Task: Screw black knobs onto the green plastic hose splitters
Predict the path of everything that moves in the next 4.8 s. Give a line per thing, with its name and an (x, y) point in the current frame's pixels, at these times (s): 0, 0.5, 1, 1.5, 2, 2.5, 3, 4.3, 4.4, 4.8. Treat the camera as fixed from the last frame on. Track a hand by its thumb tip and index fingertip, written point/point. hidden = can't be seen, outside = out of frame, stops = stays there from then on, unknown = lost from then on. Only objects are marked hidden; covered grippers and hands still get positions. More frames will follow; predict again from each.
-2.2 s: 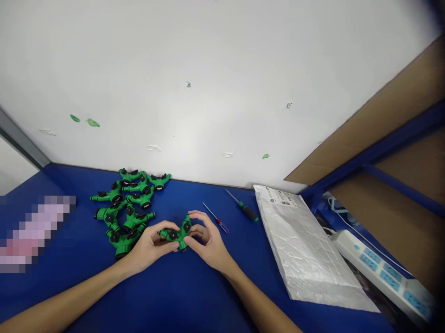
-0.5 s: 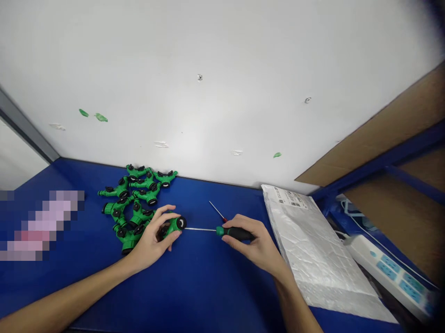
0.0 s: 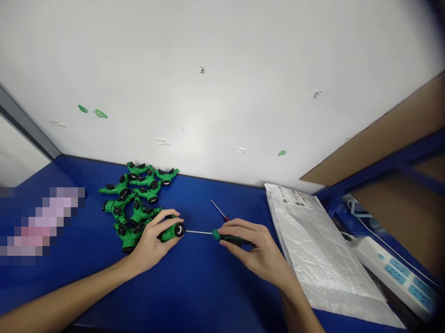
green Y-shaped hose splitter: (171, 232) (171, 233) (171, 235) (173, 237) (170, 238) (172, 238) (176, 243) (172, 260) (174, 252) (177, 245)
green and black handled screwdriver: (219, 236) (206, 239) (213, 240) (215, 249) (215, 249) (242, 238) (223, 225) (207, 222) stops
small white washer: (179, 229) (180, 230) (180, 231) (183, 234) (188, 228) (204, 225) stops
black threaded ring cap: (180, 229) (180, 231) (181, 231) (183, 234) (179, 235) (181, 236) (185, 241) (189, 258) (190, 247) (188, 243)
left hand: (180, 231)/(185, 224) (174, 232)/(183, 227) (185, 236)/(186, 231) (188, 243)/(188, 235) (186, 243)/(185, 240) (185, 243)/(186, 235) (185, 248)/(188, 238) (191, 277)/(184, 280) (193, 267)/(190, 269) (185, 247)/(193, 245)
right hand: (224, 240)/(216, 237) (208, 242)/(202, 244) (214, 245)/(213, 239) (217, 257)/(216, 251) (220, 254)/(220, 247) (242, 240)/(240, 239) (222, 226)/(224, 225) (182, 248)/(193, 253) (182, 250)/(191, 251) (183, 252)/(183, 238)

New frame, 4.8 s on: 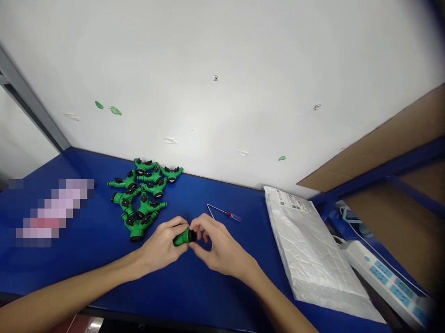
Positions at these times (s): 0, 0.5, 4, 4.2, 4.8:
black threaded ring cap: (193, 236) (192, 232) (204, 220) stops
left hand: (190, 240)/(196, 239) (188, 236)/(193, 234) (189, 236)/(189, 230) stops

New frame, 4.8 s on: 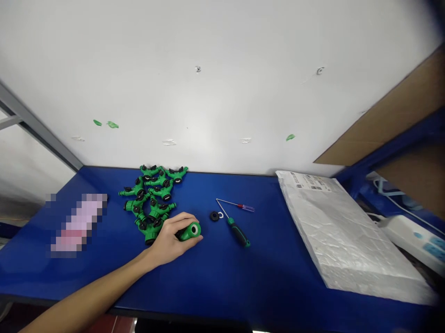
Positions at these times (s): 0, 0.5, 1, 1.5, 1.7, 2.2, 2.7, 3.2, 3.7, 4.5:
green and black handled screwdriver: (233, 226) (233, 226) (233, 226) (233, 226) (233, 226) (242, 206) (226, 220) (220, 223) (222, 221) (226, 221)
left hand: (200, 236)/(200, 229) (199, 236)/(199, 228) (198, 236)/(199, 231) (197, 230)/(197, 221) (196, 229)/(197, 220) (196, 228)/(197, 219) (195, 227)/(198, 218) (196, 228)/(198, 221) (197, 231)/(198, 225) (193, 229)/(198, 222)

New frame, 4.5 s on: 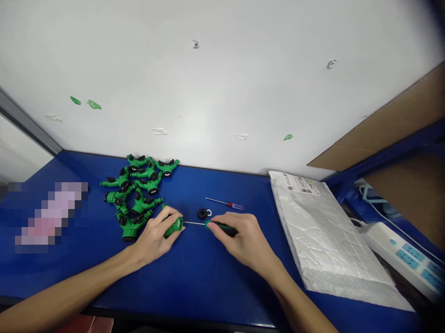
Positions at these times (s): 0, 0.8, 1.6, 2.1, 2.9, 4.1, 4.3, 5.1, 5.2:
green Y-shaped hose splitter: (174, 227) (171, 220) (171, 219) (170, 215) (173, 220) (176, 235) (176, 232) (178, 222) (178, 224)
green and black handled screwdriver: (211, 225) (211, 226) (205, 224) (207, 226) (203, 219) (211, 231) (218, 228) (242, 200) (230, 210)
large white washer: (180, 224) (177, 216) (176, 214) (173, 212) (178, 216) (183, 234) (195, 225) (207, 219) (207, 219)
left hand: (179, 225)/(185, 218) (181, 219)/(183, 213) (179, 217)/(181, 211) (184, 216)/(181, 211) (181, 220)/(185, 213) (188, 248)/(192, 241) (187, 243)/(193, 233) (181, 229)/(185, 220) (183, 231)/(186, 222)
right hand: (210, 222)/(208, 230) (207, 220)/(204, 228) (202, 219)/(201, 224) (204, 230)/(201, 221) (204, 219)/(206, 225) (216, 223)/(213, 235) (223, 219)/(219, 229) (239, 201)/(241, 200) (232, 209)/(234, 207)

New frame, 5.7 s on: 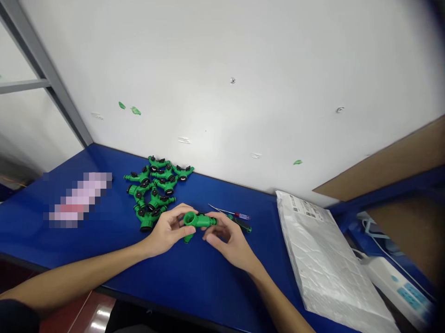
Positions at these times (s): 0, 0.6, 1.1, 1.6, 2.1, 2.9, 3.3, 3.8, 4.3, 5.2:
green Y-shaped hose splitter: (197, 222) (203, 232) (201, 222) (196, 227) (200, 245) (196, 249) (193, 238) (189, 230) stops
green and black handled screwdriver: (235, 220) (235, 220) (235, 220) (235, 220) (235, 220) (235, 220) (235, 222) (237, 217) (221, 228) (223, 229)
thin black O-ring: hidden hidden hidden hidden hidden hidden (203, 219) (195, 209) (187, 211) (186, 212)
left hand: (196, 230)/(199, 217) (200, 236)/(201, 229) (201, 237)/(194, 218) (197, 234)/(203, 225) (202, 235)/(211, 249) (202, 230)/(204, 252) (196, 218)/(204, 227) (195, 215)/(195, 215) (197, 222)/(199, 220) (196, 224)/(200, 224)
right hand: (207, 233)/(205, 218) (216, 221)/(213, 226) (206, 230)/(206, 220) (204, 229)/(199, 229) (212, 233)/(210, 242) (215, 234)/(206, 228) (245, 219)/(238, 224) (236, 224)/(236, 221) (220, 230)/(212, 229) (222, 232)/(215, 226)

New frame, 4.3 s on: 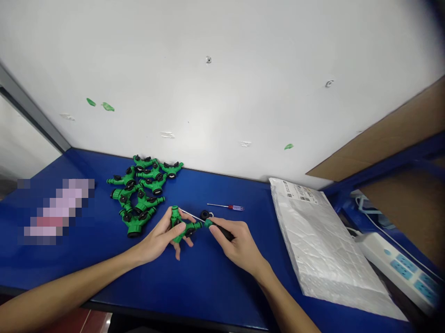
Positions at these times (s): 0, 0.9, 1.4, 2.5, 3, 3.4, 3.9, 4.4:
green Y-shaped hose splitter: (181, 228) (181, 229) (181, 230) (182, 232) (178, 234) (179, 234) (177, 239) (177, 231)
green and black handled screwdriver: (211, 225) (212, 227) (210, 227) (213, 232) (206, 233) (206, 233) (218, 234) (202, 233)
left hand: (186, 221)/(189, 218) (185, 223)/(190, 223) (185, 224)/(189, 224) (189, 224)/(184, 228) (187, 220)/(179, 229) (188, 220)/(178, 228) (192, 229)/(180, 235) (188, 218)/(178, 224)
right hand: (211, 227)/(204, 226) (213, 229)/(205, 223) (211, 231)/(204, 219) (211, 236)/(202, 222) (203, 236)/(195, 224) (205, 236)/(196, 223) (213, 237)/(203, 232) (205, 236)/(195, 222)

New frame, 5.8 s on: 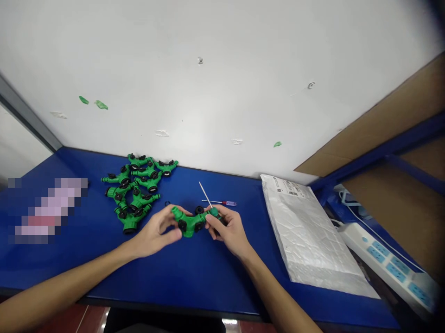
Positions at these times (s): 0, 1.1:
green Y-shaped hose splitter: (190, 223) (247, 191)
green and black handled screwdriver: (215, 213) (276, 194)
left hand: (182, 225)/(183, 215) (233, 219)/(238, 225)
right hand: (207, 213)/(205, 212) (269, 191)/(264, 189)

